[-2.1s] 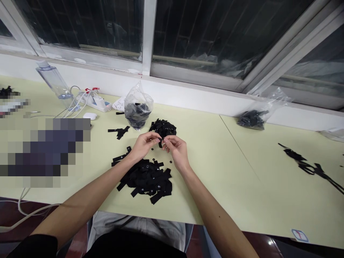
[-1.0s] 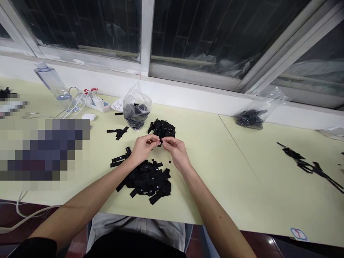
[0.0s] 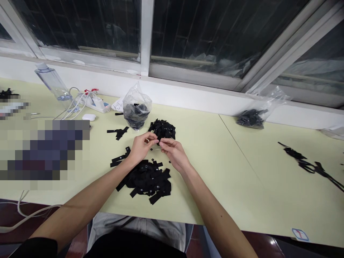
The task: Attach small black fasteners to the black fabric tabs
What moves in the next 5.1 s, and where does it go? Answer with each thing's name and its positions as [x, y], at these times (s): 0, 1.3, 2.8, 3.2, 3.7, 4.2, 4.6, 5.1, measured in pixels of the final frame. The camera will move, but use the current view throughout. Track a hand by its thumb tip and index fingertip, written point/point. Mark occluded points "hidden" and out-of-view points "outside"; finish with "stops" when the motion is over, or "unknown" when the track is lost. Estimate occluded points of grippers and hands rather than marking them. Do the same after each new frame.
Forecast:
black fabric tab: [159, 143] [159, 143] [180, 132] hidden hidden hidden hidden hidden
black fabric tab: hidden hidden hidden hidden [166, 177] [168, 171] [162, 142] [164, 141]
left hand: [159, 140]/[158, 140] [159, 141]/[160, 141] [156, 136]/[157, 137] [156, 138]/[158, 137] [159, 142]/[149, 149] [159, 141]/[150, 148] [166, 150]/[163, 139] [158, 140]/[158, 136]
right hand: [161, 144]/[161, 140] [160, 143]/[161, 143] [182, 130]/[183, 131] [183, 132]/[182, 133] [167, 179]/[165, 177] [172, 165]/[170, 166] [166, 138]/[164, 140] [169, 144]/[173, 147]

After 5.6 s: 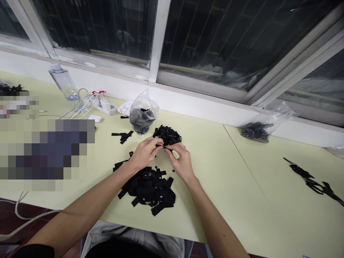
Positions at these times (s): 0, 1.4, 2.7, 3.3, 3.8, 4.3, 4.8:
black fabric tab: [164, 147] [164, 148] [167, 155] stops
left hand: [161, 147]/[164, 145] [161, 148]/[163, 146] [163, 151]/[166, 151] [163, 153]/[166, 153] stops

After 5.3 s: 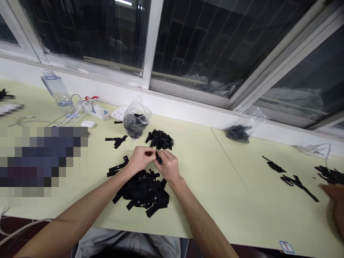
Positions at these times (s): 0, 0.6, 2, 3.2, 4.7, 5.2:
black fabric tab: [159, 158] [153, 158] [158, 160] [160, 151] [155, 150] [155, 151]
left hand: [156, 154]/[158, 157] [159, 152]/[159, 155] [153, 161]/[158, 164] [156, 154]/[159, 155] [155, 154]/[160, 146] [155, 156]/[161, 147]
right hand: [155, 157]/[155, 155] [159, 155]/[157, 156] [163, 162]/[160, 164] [163, 150]/[163, 153] [167, 152]/[164, 150] [163, 160]/[161, 160]

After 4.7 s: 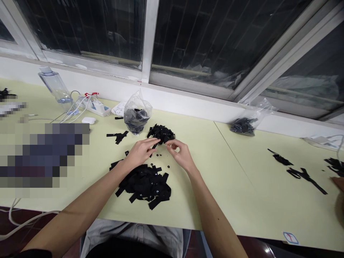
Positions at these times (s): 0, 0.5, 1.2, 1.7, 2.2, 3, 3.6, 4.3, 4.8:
black fabric tab: [156, 145] [156, 146] [156, 146] [156, 146] [157, 146] [158, 148] [158, 149] [158, 149] [166, 148]
small black ring fastener: [161, 155] [161, 155] [160, 155] [161, 149] [161, 147] hidden hidden hidden hidden
left hand: [156, 149]/[162, 141] [156, 151]/[162, 142] [156, 152]/[162, 142] [158, 151]/[162, 142] [158, 151]/[163, 141] [159, 153]/[164, 142] [159, 153]/[165, 142] [161, 153]/[166, 144] [159, 156]/[158, 155]
right hand: [168, 146]/[165, 145] [165, 155]/[163, 154] [161, 154]/[160, 157] [162, 150]/[160, 149] [161, 149]/[162, 147] [160, 148]/[161, 148] [159, 149]/[162, 148] [160, 148]/[160, 147] [170, 143]/[171, 140]

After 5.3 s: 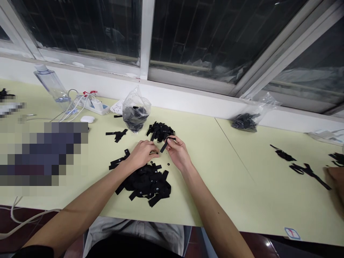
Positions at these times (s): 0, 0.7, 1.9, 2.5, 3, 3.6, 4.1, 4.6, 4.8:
black fabric tab: [165, 145] [164, 145] [158, 149] stops
small black ring fastener: hidden [158, 154] [159, 143] hidden hidden hidden hidden hidden hidden
left hand: [160, 156]/[159, 154] [158, 154]/[156, 154] [158, 143]/[159, 143] stops
right hand: [169, 140]/[169, 138] [167, 141]/[167, 139] [163, 145]/[160, 144] stops

